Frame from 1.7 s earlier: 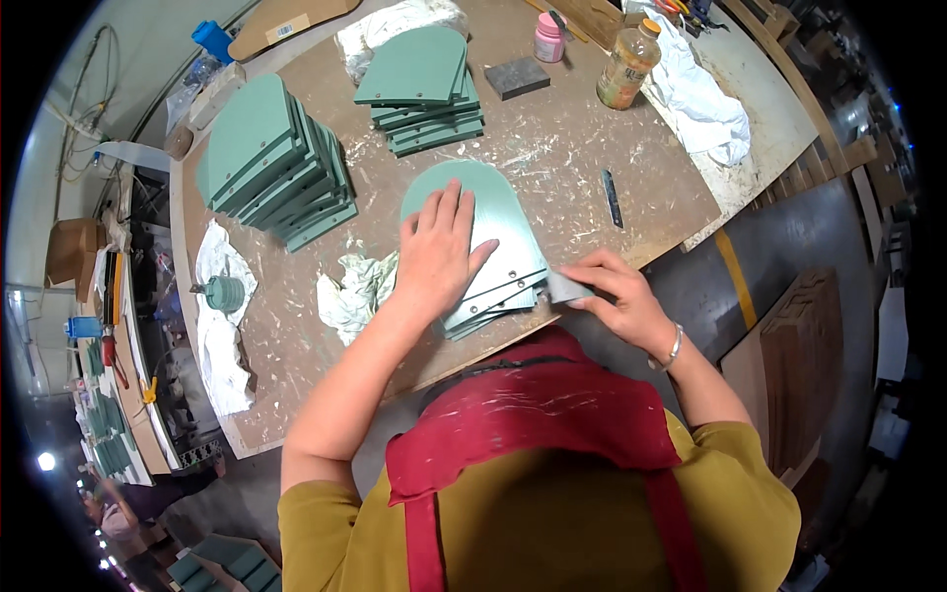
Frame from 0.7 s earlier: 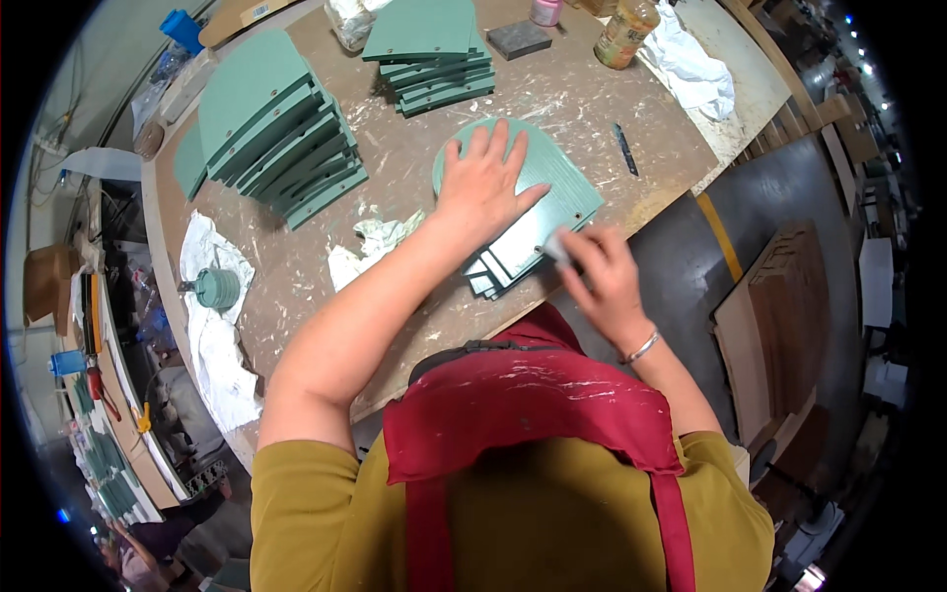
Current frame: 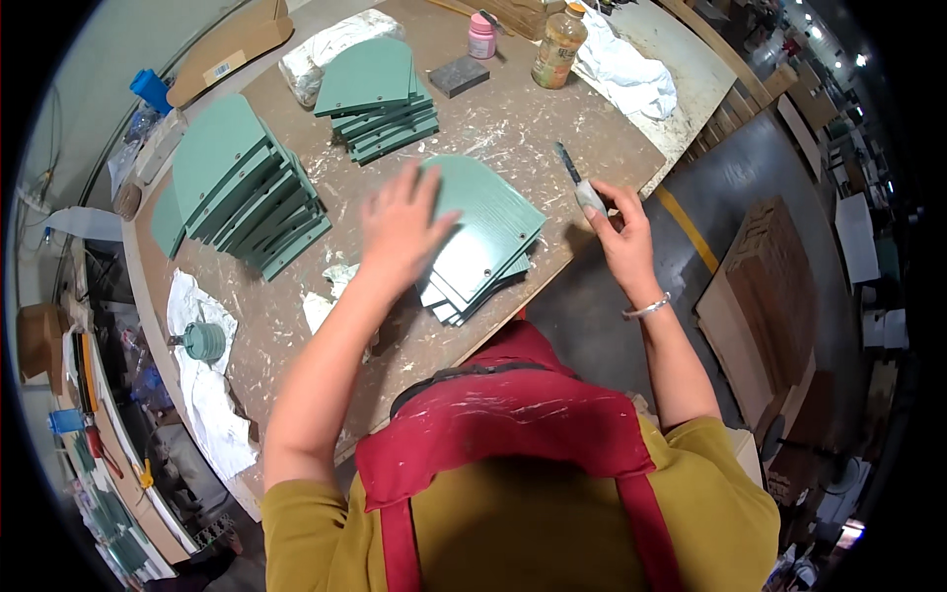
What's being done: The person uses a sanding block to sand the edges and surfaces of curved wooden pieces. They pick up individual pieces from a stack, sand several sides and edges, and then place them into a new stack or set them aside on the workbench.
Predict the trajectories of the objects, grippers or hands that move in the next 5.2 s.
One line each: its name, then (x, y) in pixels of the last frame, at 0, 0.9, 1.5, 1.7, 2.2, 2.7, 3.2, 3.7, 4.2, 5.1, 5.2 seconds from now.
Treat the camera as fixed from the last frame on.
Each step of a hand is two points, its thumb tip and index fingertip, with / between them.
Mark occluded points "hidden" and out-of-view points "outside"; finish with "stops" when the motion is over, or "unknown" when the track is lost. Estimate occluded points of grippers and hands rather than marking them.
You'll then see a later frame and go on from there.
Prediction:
small gray-green sanding block: (590, 200) (467, 165) (465, 174) (463, 179) (433, 286) (430, 285) (423, 286) (419, 288) (425, 275) (422, 282) (419, 280)
crumpled stained rag: (333, 299) (501, 295) (458, 259) (459, 306) (431, 219) (421, 137) (475, 152) (543, 208) (555, 186) (557, 227) (563, 195)
green arched wooden panel: (478, 225) (457, 223) (459, 228) (458, 227) (472, 218) (470, 216) (474, 218) (484, 224) (484, 215) stops
left hand: (452, 217)/(428, 171) (489, 321)/(505, 288) (442, 279)/(446, 245) (445, 321)/(450, 305) (424, 232)/(415, 214) (420, 144)/(407, 135) (470, 155)/(453, 146) (530, 211)/(529, 196) (559, 181)/(542, 174) (548, 241)/(550, 220) (561, 200)/(551, 181)
right hand: (589, 211)/(591, 184) (476, 158)/(467, 160) (473, 162)/(463, 167) (469, 167)/(458, 170) (444, 295)/(426, 279) (436, 290)/(419, 275) (430, 296)/(413, 281) (427, 298)/(413, 281) (429, 288)/(418, 264) (425, 294)/(417, 272) (422, 292)/(414, 272)

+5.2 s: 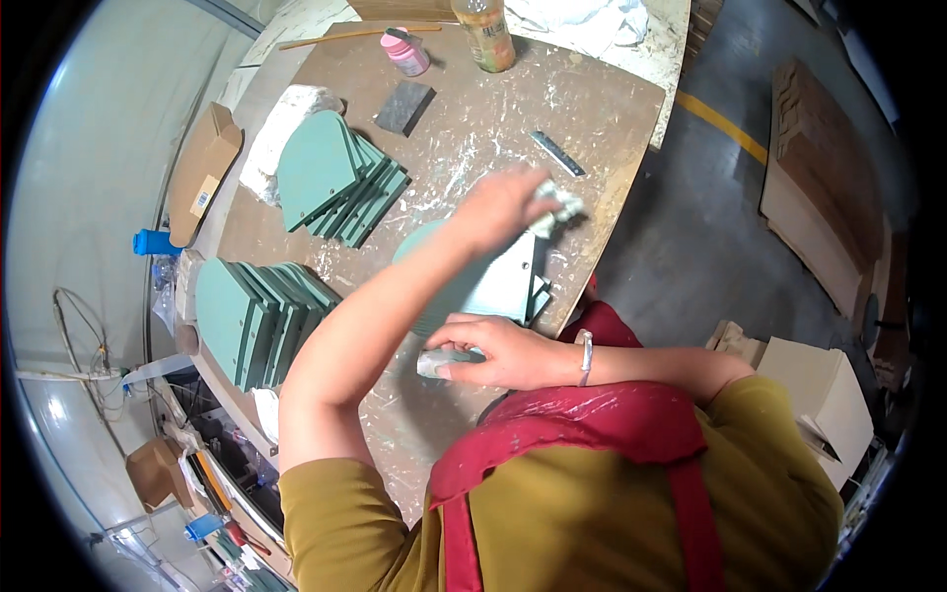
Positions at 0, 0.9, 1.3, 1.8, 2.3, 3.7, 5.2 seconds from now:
small gray-green sanding block: (440, 363) (470, 386) (463, 387) (515, 265) (521, 175) (437, 181) (394, 302)
crumpled stained rag: (556, 206) (475, 257) (538, 248) (390, 293) (390, 371) stops
green arched wooden panel: (471, 278) (497, 277) (480, 282) stops
green arched wooden panel: (222, 315) (222, 315) (222, 315) (222, 315) (222, 315) (445, 292) (451, 275)
left hand: (558, 208)/(542, 187) (470, 266)/(460, 232) (546, 290)/(554, 262) (378, 293)/(373, 286) (494, 344)/(457, 310) (493, 306)/(451, 284) (508, 265)/(479, 240)
right hand: (444, 377)/(434, 353) (480, 408)/(450, 382) (471, 403)/(451, 383) (527, 291)/(503, 269) (538, 161)/(521, 164) (440, 161)/(427, 167) (405, 298)/(387, 298)

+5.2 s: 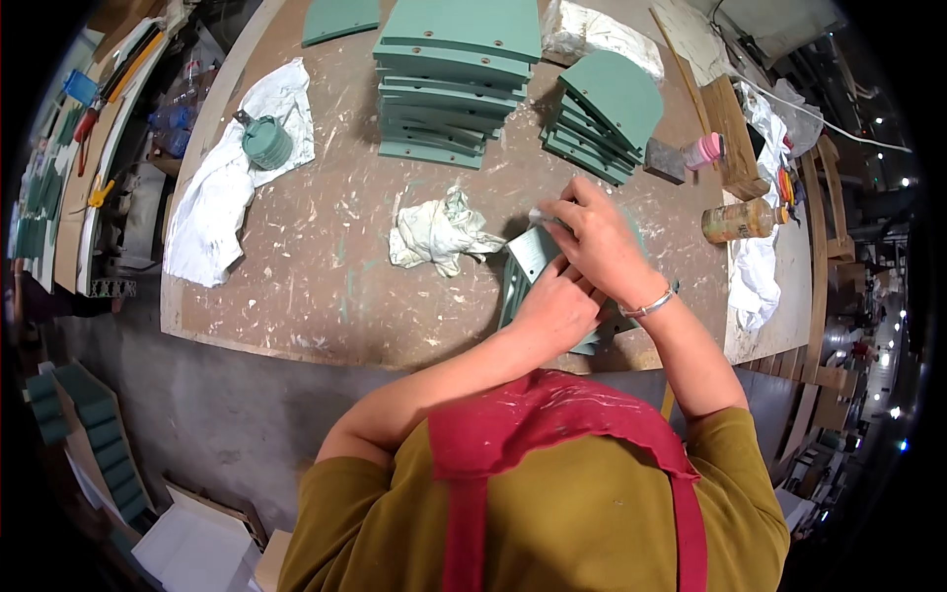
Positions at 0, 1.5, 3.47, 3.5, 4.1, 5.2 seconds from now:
small gray-green sanding block: (545, 219) (631, 222) (657, 274) (655, 270) (635, 302) (631, 298)
left hand: (597, 306)/(608, 273) (587, 310)/(599, 276) (579, 292)/(597, 256) (582, 292)/(602, 257) (585, 277)/(601, 240) (593, 262)/(599, 220)
right hand: (554, 230)/(546, 210) (633, 226)/(637, 215) (655, 289)/(664, 260) (651, 287)/(660, 258) (637, 318)/(636, 292) (631, 312)/(638, 285)

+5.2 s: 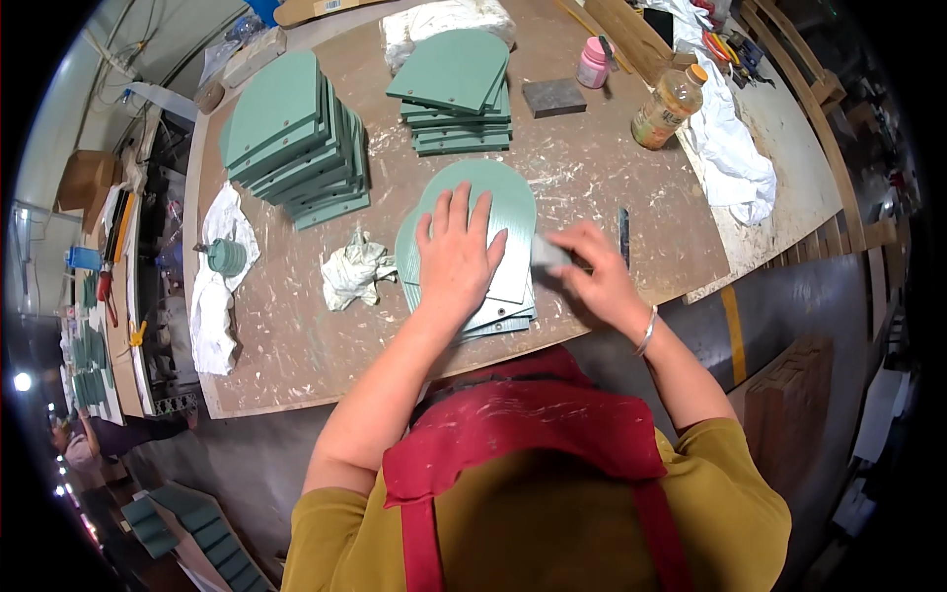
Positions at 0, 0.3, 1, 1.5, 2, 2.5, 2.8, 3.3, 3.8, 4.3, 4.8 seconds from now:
small gray-green sanding block: (549, 253) (547, 228) (558, 200) (544, 198) (571, 276) (540, 213) (545, 211) (523, 157) (452, 156) (468, 150) (582, 255)
left hand: (497, 236)/(482, 194) (496, 235)/(480, 194) (499, 235)/(494, 191) (504, 236)/(506, 194) (503, 232)/(501, 193) unknown
right hand: (557, 268)/(551, 237) (557, 243)/(551, 214) (562, 219)/(560, 184) (543, 213)/(546, 184) (570, 299)/(573, 258) (537, 225)/(545, 203) (541, 215)/(546, 193) (521, 161)/(525, 146) (461, 159)/(454, 144) (467, 154)/(467, 140) (581, 270)/(585, 239)

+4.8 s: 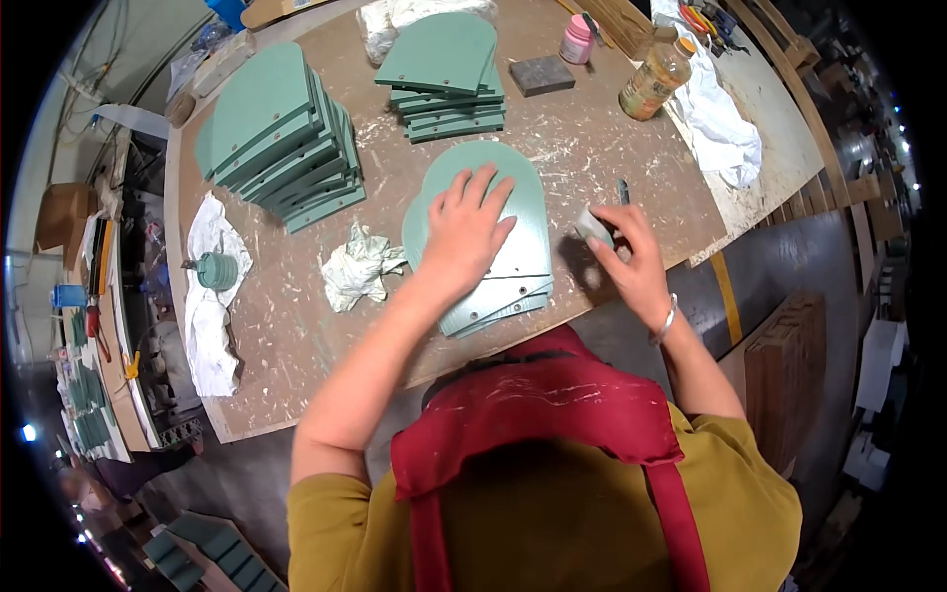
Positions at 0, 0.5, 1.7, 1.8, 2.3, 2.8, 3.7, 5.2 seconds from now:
small gray-green sanding block: (593, 228) (581, 271) (545, 284) (583, 260) (484, 228) (490, 231) (462, 253) (525, 218)
crumpled stained rag: (360, 268) (360, 268) (360, 268) (360, 268) (372, 269) (435, 231) (506, 175) (353, 268)
green arched wooden panel: (487, 212) (485, 233) (489, 247) (492, 246) (465, 243) (475, 238) (494, 235) (478, 222)
left hand: (509, 225)/(507, 184) (499, 241)/(493, 195) (510, 237)/(526, 199) (514, 237)/(528, 197) (375, 286)/(372, 252) (429, 248)/(429, 212) (498, 172)/(494, 149) (441, 242)/(407, 202)
right hand: (594, 242)/(595, 212) (585, 283)/(583, 254) (549, 300)/(552, 273) (588, 271)/(596, 246) (484, 244)/(486, 216) (497, 233)/(493, 216) (459, 267)/(458, 241) (534, 228)/(524, 205)

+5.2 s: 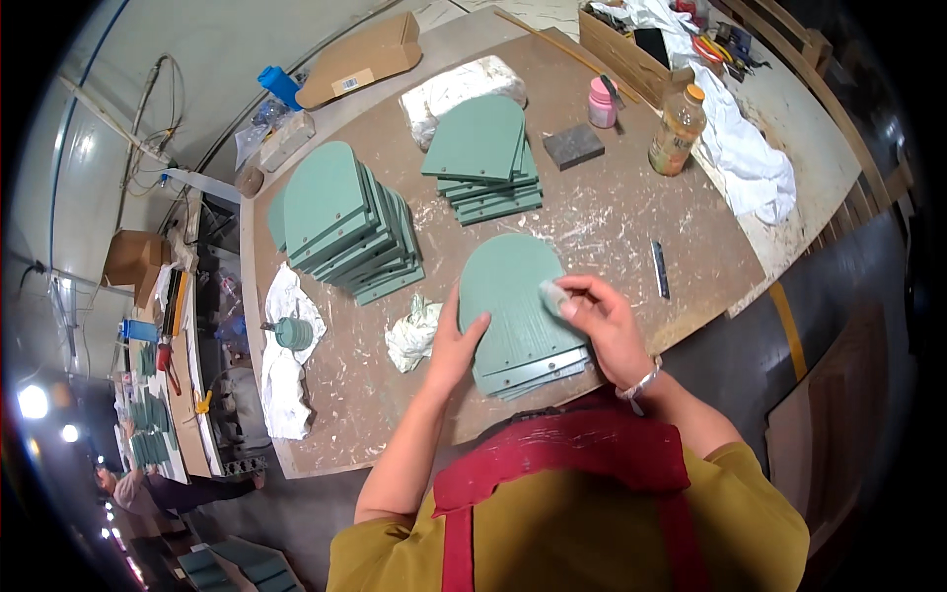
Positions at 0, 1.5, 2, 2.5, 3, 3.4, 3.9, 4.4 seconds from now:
small gray-green sanding block: (555, 297) (589, 262) (432, 340) (318, 346) (296, 312) (286, 322) (298, 305) (301, 312)
green arched wooden panel: (518, 300) (523, 307) (484, 342) stops
left hand: (490, 317)/(460, 281) (501, 309)/(465, 284) (307, 358)/(305, 357) (269, 319)/(267, 313) (264, 312)/(269, 314) (264, 309)/(271, 312) (267, 321)/(273, 323) (275, 330)/(273, 329)
right hand: (561, 306)/(554, 285) (606, 255)/(592, 255) (433, 328)/(424, 328) (312, 337)/(316, 340) (306, 319)/(289, 307) (295, 314)/(279, 321) (304, 307)/(293, 297) (294, 315)/(304, 312)

